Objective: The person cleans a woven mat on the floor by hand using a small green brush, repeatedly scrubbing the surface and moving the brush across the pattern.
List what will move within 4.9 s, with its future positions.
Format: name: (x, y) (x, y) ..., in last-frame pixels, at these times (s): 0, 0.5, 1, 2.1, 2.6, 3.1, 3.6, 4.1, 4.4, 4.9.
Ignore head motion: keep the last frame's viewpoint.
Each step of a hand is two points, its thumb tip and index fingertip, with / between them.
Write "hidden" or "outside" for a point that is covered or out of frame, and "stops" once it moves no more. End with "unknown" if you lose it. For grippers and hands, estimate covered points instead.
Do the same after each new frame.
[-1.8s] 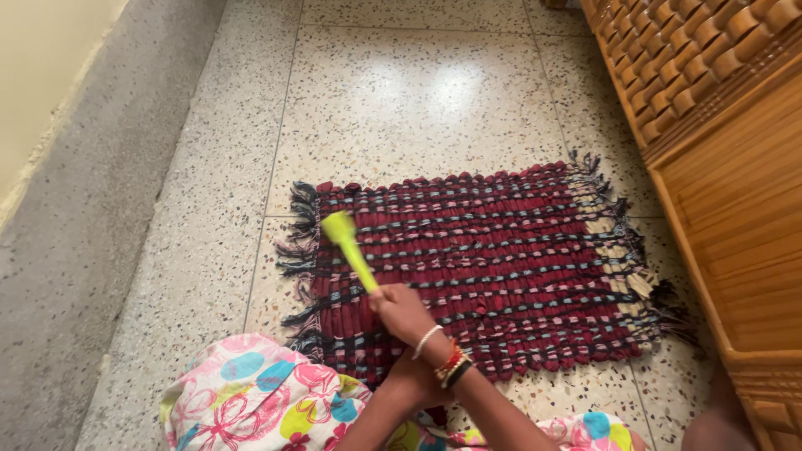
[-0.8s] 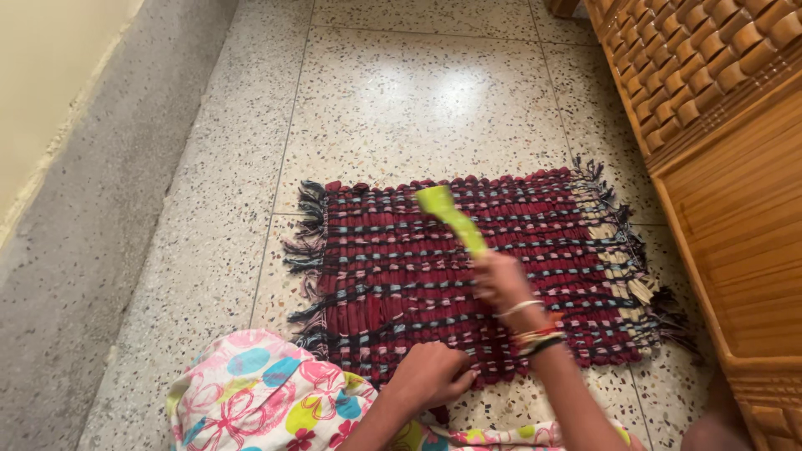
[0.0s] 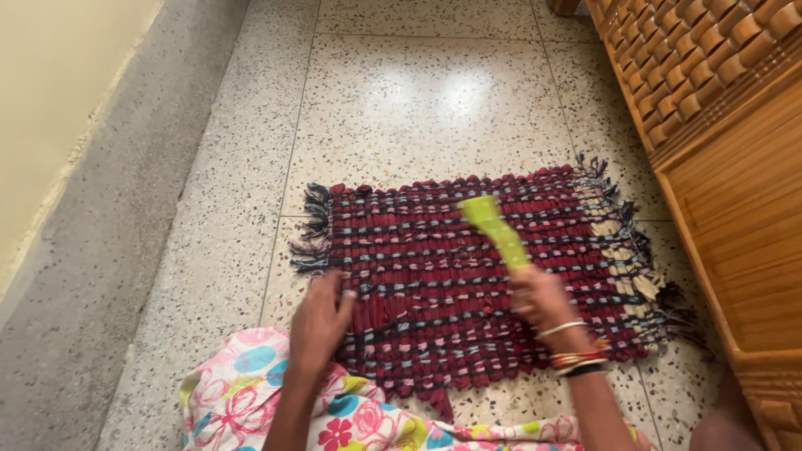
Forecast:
small green brush: (501, 234) (390, 270) (584, 251) (371, 285) (589, 269) (485, 276) (394, 311) (577, 291) (498, 292) (553, 278)
left hand: (361, 295)/(348, 285) (354, 302)/(323, 283) (349, 302)/(317, 281) (351, 305)/(316, 285) (347, 305)/(314, 285) (347, 303)/(313, 282) (347, 304)/(315, 286) (348, 306)/(317, 286) (344, 304)/(320, 291) (342, 306)/(319, 294)
right hand: (515, 280)/(514, 283) (409, 309)/(407, 323) (563, 283)/(553, 288) (399, 329)/(397, 338) (580, 305)/(571, 314) (508, 327)/(499, 329) (412, 367)/(406, 374) (586, 333)/(572, 337) (491, 340)/(478, 339) (558, 326)/(555, 328)

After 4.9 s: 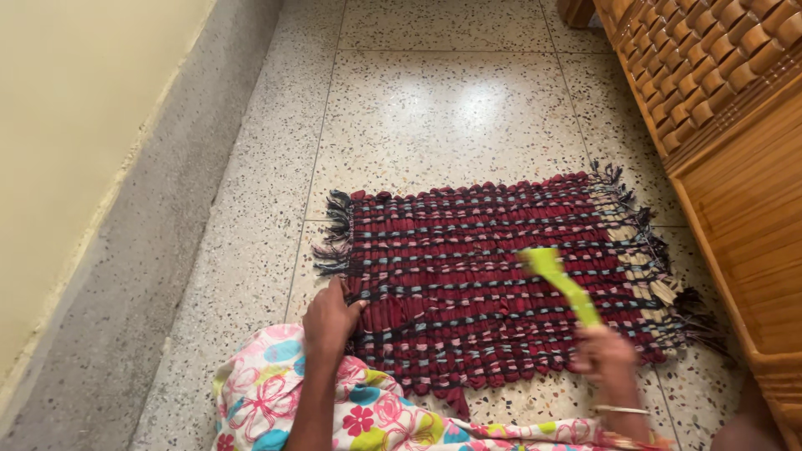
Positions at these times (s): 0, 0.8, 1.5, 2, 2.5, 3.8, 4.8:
small green brush: (569, 287) (454, 308) (394, 334) (584, 307) (532, 320) (433, 366) (562, 311)
maroon woven mat with fringes: (490, 281) (490, 281) (490, 281) (490, 281) (490, 281) (490, 281) (486, 257)
left hand: (363, 305)/(342, 293) (365, 306)/(345, 293) (363, 307)/(344, 294) (361, 306)/(342, 294) (361, 287)/(341, 287) (367, 288)/(341, 282) (408, 296)/(398, 266)
right hand: (574, 335)/(571, 336) (492, 339)/(486, 329) (422, 378)/(411, 370) (594, 346)/(575, 342) (551, 374)/(545, 365) (461, 423)/(458, 422) (548, 344)/(544, 348)

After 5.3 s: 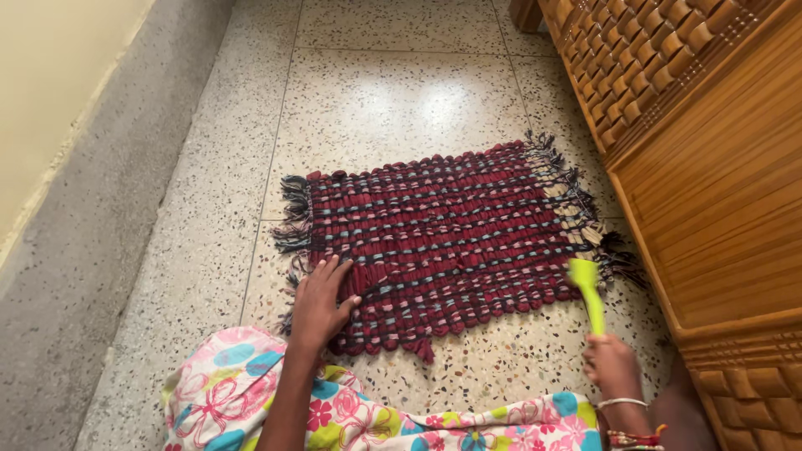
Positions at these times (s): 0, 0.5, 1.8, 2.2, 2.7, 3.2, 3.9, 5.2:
small green brush: (591, 298) (433, 340) (423, 347) (562, 312) (510, 305) (358, 386) (434, 314) (403, 353)
left hand: (358, 301)/(346, 261) (355, 306)/(343, 264) (355, 304)/(344, 263) (350, 294)/(345, 264) (342, 287)/(343, 262) (334, 284)/(344, 263) (334, 286)/(343, 265) (358, 292)/(341, 263)
right hand: (592, 346)/(581, 347) (466, 387)/(457, 385) (461, 399)/(459, 403) (553, 361)/(545, 351) (519, 350)/(510, 359) (405, 415)/(410, 430) (459, 365)/(451, 381) (426, 401)/(422, 417)

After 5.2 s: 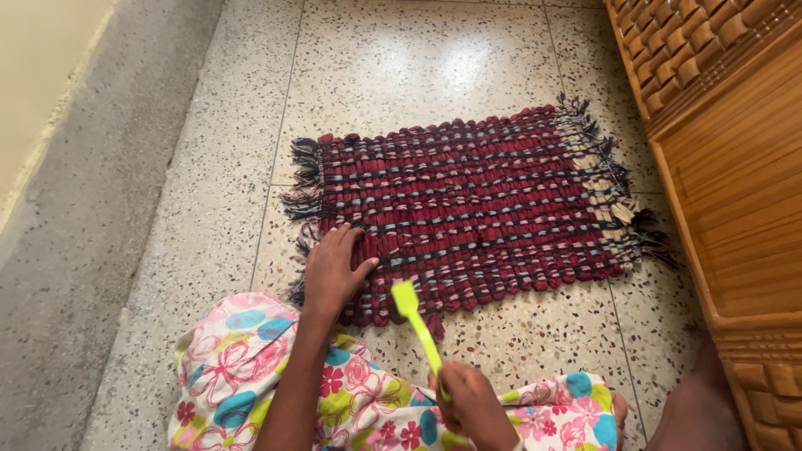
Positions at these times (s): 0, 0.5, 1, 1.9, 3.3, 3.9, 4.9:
small green brush: (420, 326) (434, 317) (469, 308) (453, 320) (533, 288) (380, 351) (427, 317)
maroon woven mat with fringes: (459, 215) (459, 215) (459, 215) (459, 215) (459, 215) (459, 215) (459, 234)
left hand: (374, 261)/(357, 230) (375, 260)/(356, 230) (378, 260)/(359, 230) (379, 258)/(361, 228) (373, 273)/(359, 236) (369, 288)/(367, 242) (362, 297)/(357, 240)
right hand: (441, 376)/(437, 391) (493, 340)/(488, 358) (480, 358)/(471, 355) (482, 354)/(476, 370) (558, 324)/(538, 324) (422, 370)/(414, 390) (463, 347)/(459, 365)

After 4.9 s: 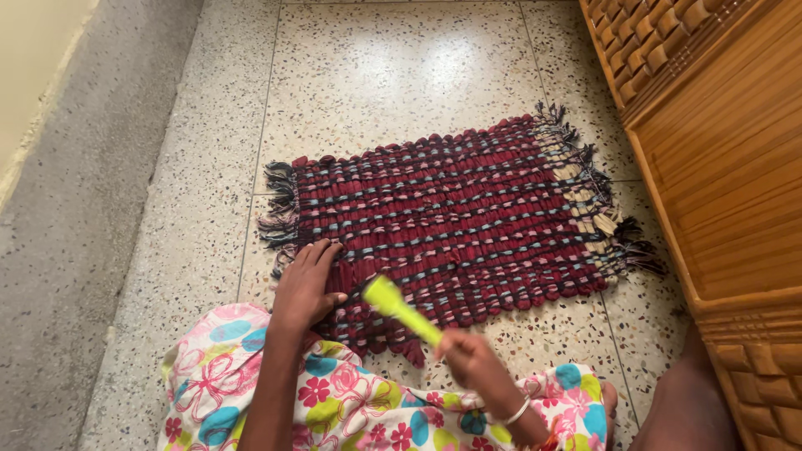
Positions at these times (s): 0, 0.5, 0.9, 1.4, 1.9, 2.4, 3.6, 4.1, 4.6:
small green brush: (409, 316) (529, 257) (447, 248) (386, 257) (558, 208) (362, 269) (419, 243) (417, 149) (424, 185)
left hand: (345, 299)/(336, 244) (344, 298)/(331, 242) (333, 283)/(318, 243) (328, 278)/(317, 239) (331, 276)/(315, 236) (329, 279)/(313, 231) (347, 261)/(334, 207) (379, 279)/(366, 222) (382, 277)/(368, 220)
right hand: (444, 343)/(440, 361) (525, 286)/(517, 288) (466, 277)/(457, 284) (409, 289)/(400, 298) (562, 235)/(544, 239) (394, 290)/(387, 305) (438, 270)/(429, 288) (427, 170)/(418, 186) (443, 211)/(432, 225)

